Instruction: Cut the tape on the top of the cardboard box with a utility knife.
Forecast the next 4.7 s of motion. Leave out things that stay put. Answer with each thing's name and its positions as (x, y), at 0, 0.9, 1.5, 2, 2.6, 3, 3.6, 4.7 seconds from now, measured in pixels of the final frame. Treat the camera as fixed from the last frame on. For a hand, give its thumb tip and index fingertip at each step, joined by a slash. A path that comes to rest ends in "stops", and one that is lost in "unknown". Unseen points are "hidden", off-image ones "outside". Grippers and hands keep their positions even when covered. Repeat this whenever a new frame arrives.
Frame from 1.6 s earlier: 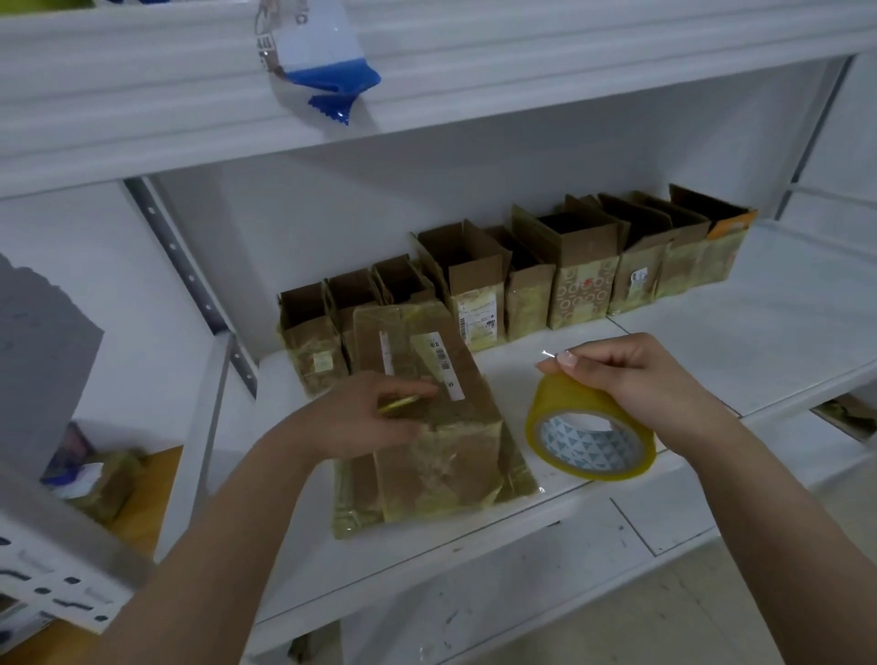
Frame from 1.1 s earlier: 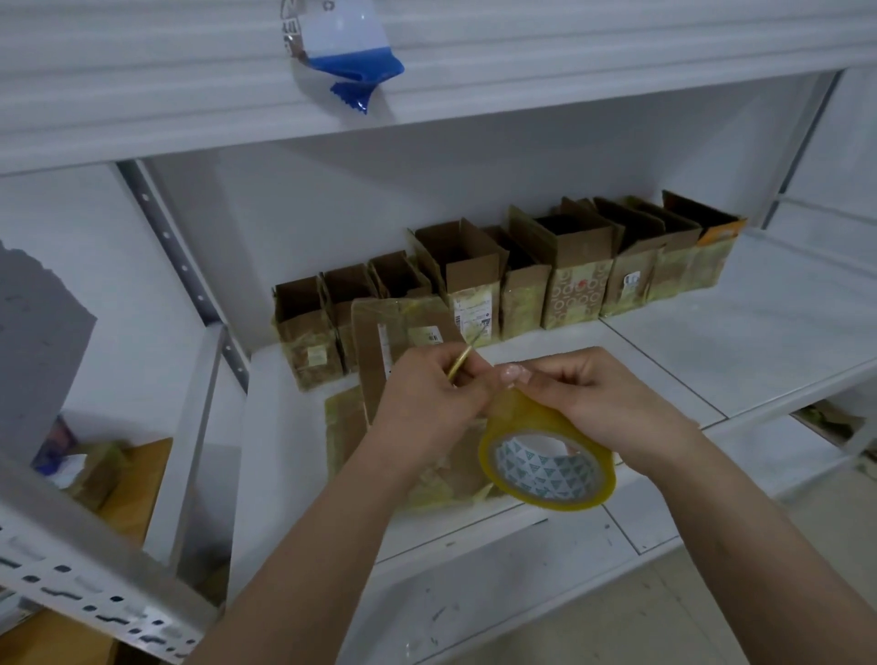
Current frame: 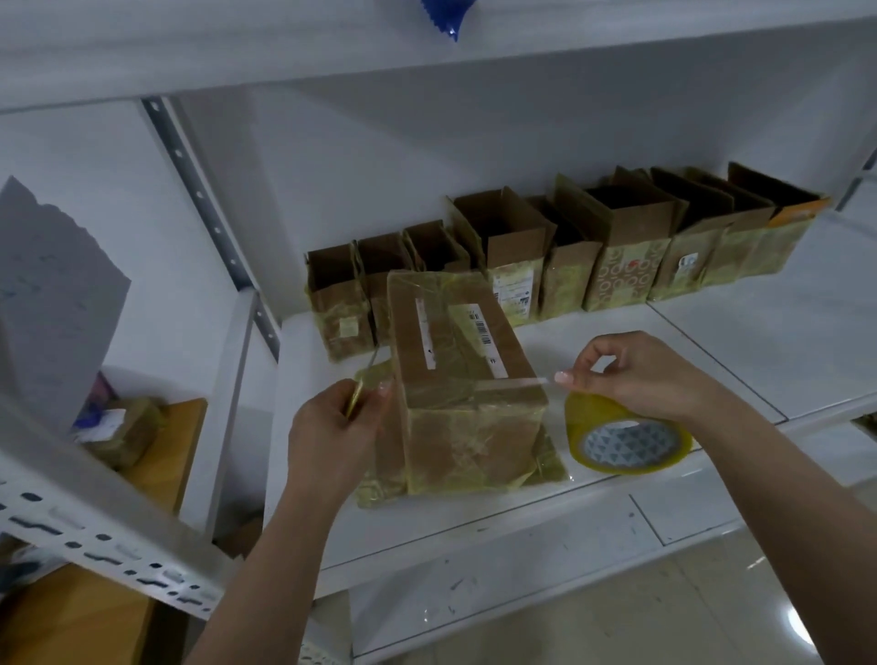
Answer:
yellow packing tape roll: (628, 432) (589, 456) (582, 451) (616, 456) (667, 460) (628, 491) (662, 477) (625, 383)
yellow utility knife: (355, 398) (336, 401) (512, 341) (550, 374) (587, 402) (564, 359) (556, 367) (433, 293)
left hand: (381, 379)/(368, 418) (361, 382)/(368, 417) (513, 334)/(513, 375) (539, 364)/(523, 401) (557, 388)/(554, 392) (555, 352)/(535, 386) (541, 399)/(527, 374) (447, 285)/(459, 318)
right hand: (554, 374)/(573, 382) (541, 389)/(550, 401) (580, 413)/(554, 397) (575, 411)/(564, 413) (602, 393)/(586, 394) (586, 430)/(581, 439) (615, 402)/(607, 406) (626, 350)/(632, 324)

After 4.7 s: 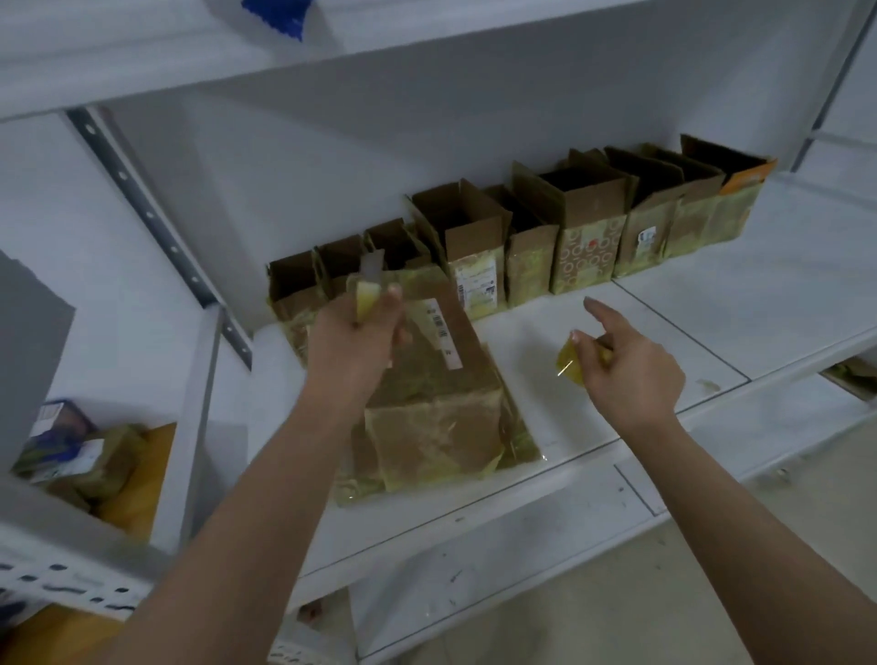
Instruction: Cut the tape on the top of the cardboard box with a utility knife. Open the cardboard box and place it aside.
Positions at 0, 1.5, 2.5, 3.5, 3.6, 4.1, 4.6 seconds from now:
taped cardboard box with barcode labels: (428, 384) (400, 378) (399, 382) (360, 359) (373, 367) (362, 386) (366, 368)
yellow packing tape roll: (578, 361) (598, 392) stops
yellow utility knife: (367, 291) (296, 470) stops
left hand: (391, 282)/(405, 313) (403, 416)/(398, 367) (386, 422)/(381, 379) (331, 316)/(362, 308) (352, 326)/(358, 309) (327, 309)/(345, 304) (345, 317)/(356, 303)
right hand: (581, 329)/(585, 303) (429, 418)/(415, 368) (463, 409)/(443, 374) (438, 345)/(438, 302) (448, 346)/(447, 304) (466, 301)/(430, 281) (451, 330)/(444, 304)

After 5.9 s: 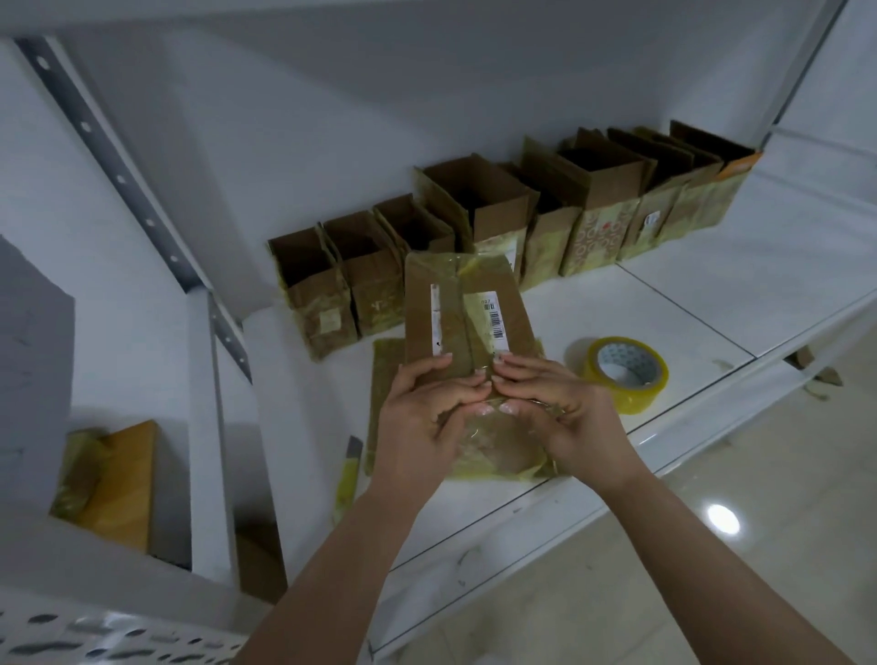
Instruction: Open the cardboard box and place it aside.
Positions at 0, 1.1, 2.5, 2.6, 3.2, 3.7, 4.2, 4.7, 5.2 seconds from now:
taped cardboard box with barcode labels: (473, 365) (494, 330) (548, 358) (544, 354) (512, 324) (492, 367) stops
left hand: (478, 401)/(482, 382) (455, 271)/(458, 255) (486, 357)/(537, 267) (466, 351)/(516, 277) (406, 292)/(426, 271) (424, 348)/(444, 338) (496, 408)/(490, 363) (492, 401)/(486, 363) (467, 404)/(466, 368)
right hand: (502, 406)/(496, 378) (543, 353)/(587, 253) (660, 265)/(649, 280) (642, 291)/(636, 293) (580, 286)/(570, 278) (558, 368)/(547, 349) (526, 411)/(520, 366) (502, 405)/(502, 372) (532, 403)/(524, 367)

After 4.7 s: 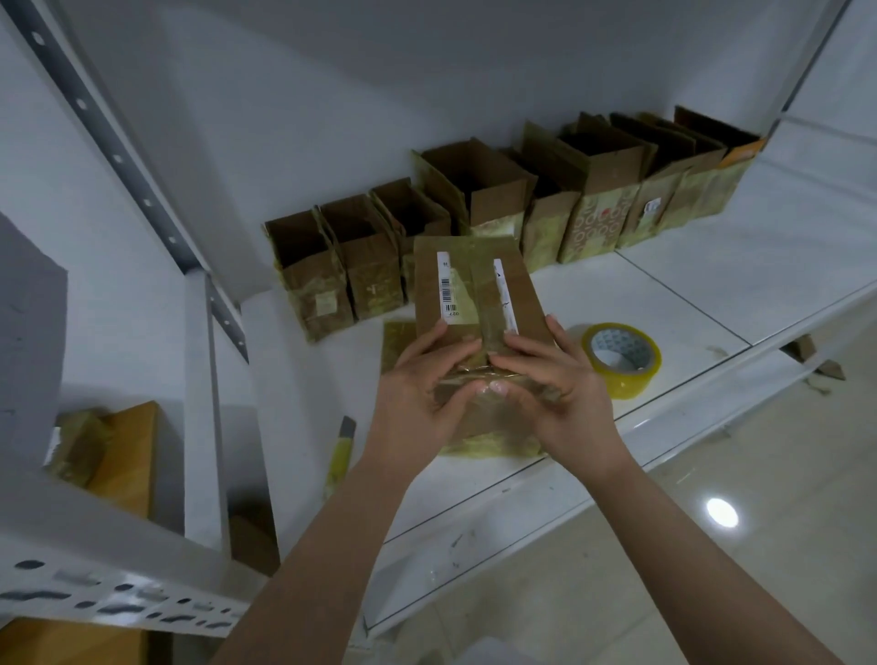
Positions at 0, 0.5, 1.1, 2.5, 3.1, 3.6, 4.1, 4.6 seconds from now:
left hand: (481, 380)/(476, 344) (456, 383)/(456, 349) (439, 385)/(452, 353) (434, 373)/(439, 338) (526, 362)/(528, 316) (526, 367)/(527, 332) (525, 364)/(524, 336) (509, 370)/(508, 351)
right hand: (491, 385)/(492, 352) (520, 383)/(513, 348) (530, 384)/(522, 347) (497, 385)/(492, 359) (583, 353)/(556, 332) (550, 387)/(562, 341) (547, 373)/(541, 338) (544, 370)/(535, 346)

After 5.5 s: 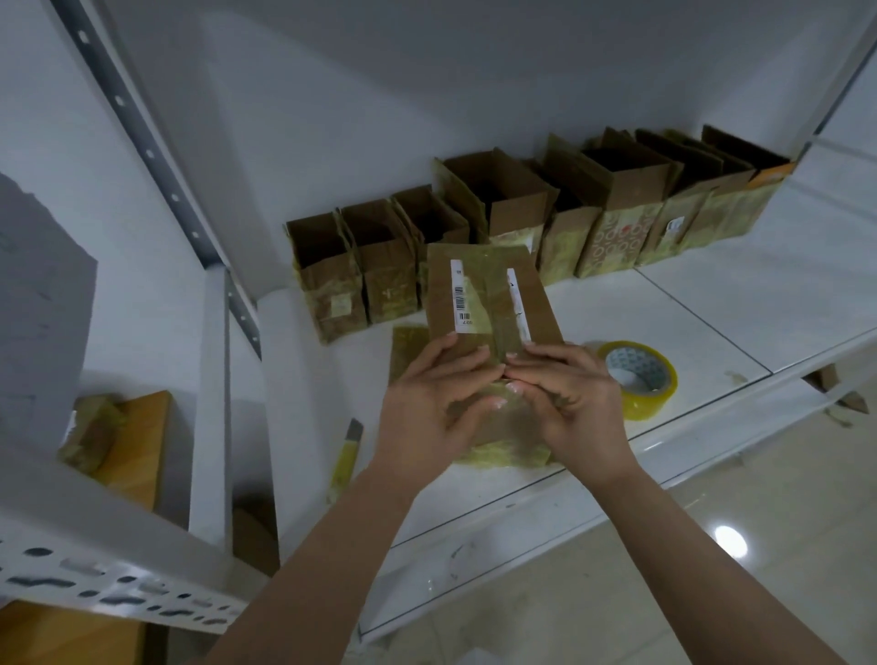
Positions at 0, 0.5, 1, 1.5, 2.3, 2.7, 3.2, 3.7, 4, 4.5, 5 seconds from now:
taped cardboard box with barcode labels: (491, 354) (489, 355) (492, 353) (493, 346) (541, 267) (541, 266) (541, 354) (537, 375) (540, 374) (540, 369) (544, 361)
left hand: (492, 390)/(490, 356) (458, 385)/(460, 346) (456, 399)/(455, 328) (464, 446)/(444, 386) (450, 400)/(456, 289) (429, 332)/(431, 277) (447, 292)/(447, 261) (463, 327)/(456, 269) (535, 415)/(500, 354) (509, 414)/(503, 392) (515, 432)/(494, 412)
right hand: (514, 380)/(506, 365) (539, 390)/(538, 348) (550, 384)/(551, 341) (519, 427)/(535, 407) (599, 331)/(607, 260) (665, 290)/(615, 277) (630, 287)/(603, 268) (631, 312)/(646, 263) (632, 329)/(646, 265) (585, 309)/(577, 263) (568, 298)/(564, 239)

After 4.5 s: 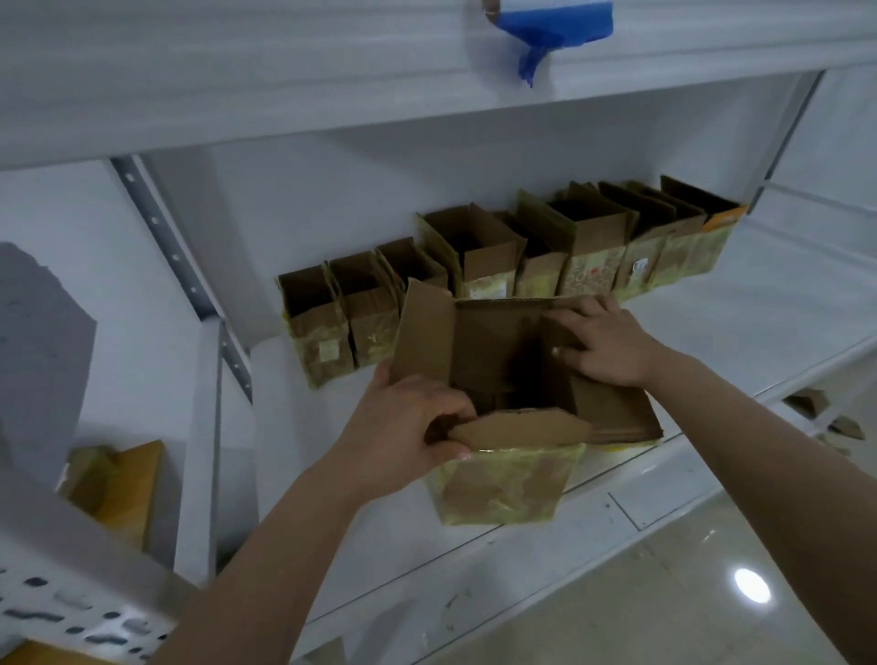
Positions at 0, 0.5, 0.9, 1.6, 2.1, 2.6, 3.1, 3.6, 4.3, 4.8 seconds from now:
taped cardboard box with barcode labels: (510, 404) (515, 397) (512, 391) (504, 402) (625, 348) outside outside outside (803, 184) (763, 197)
left hand: (477, 447)/(470, 426) (483, 464)/(464, 446) (462, 380)/(434, 339) (419, 376)/(403, 347) (514, 282)/(507, 244) (786, 293)/(787, 257) (875, 268)/outside (864, 204)/(848, 185) (783, 171)/(763, 159) (747, 178)/(720, 163)
right hand: (551, 347)/(543, 305) (538, 336)/(532, 283) (571, 332)/(575, 291) (601, 391)/(611, 382) (788, 345)/(801, 333) outside outside outside (849, 170)/(844, 156) (801, 183)/(797, 176)

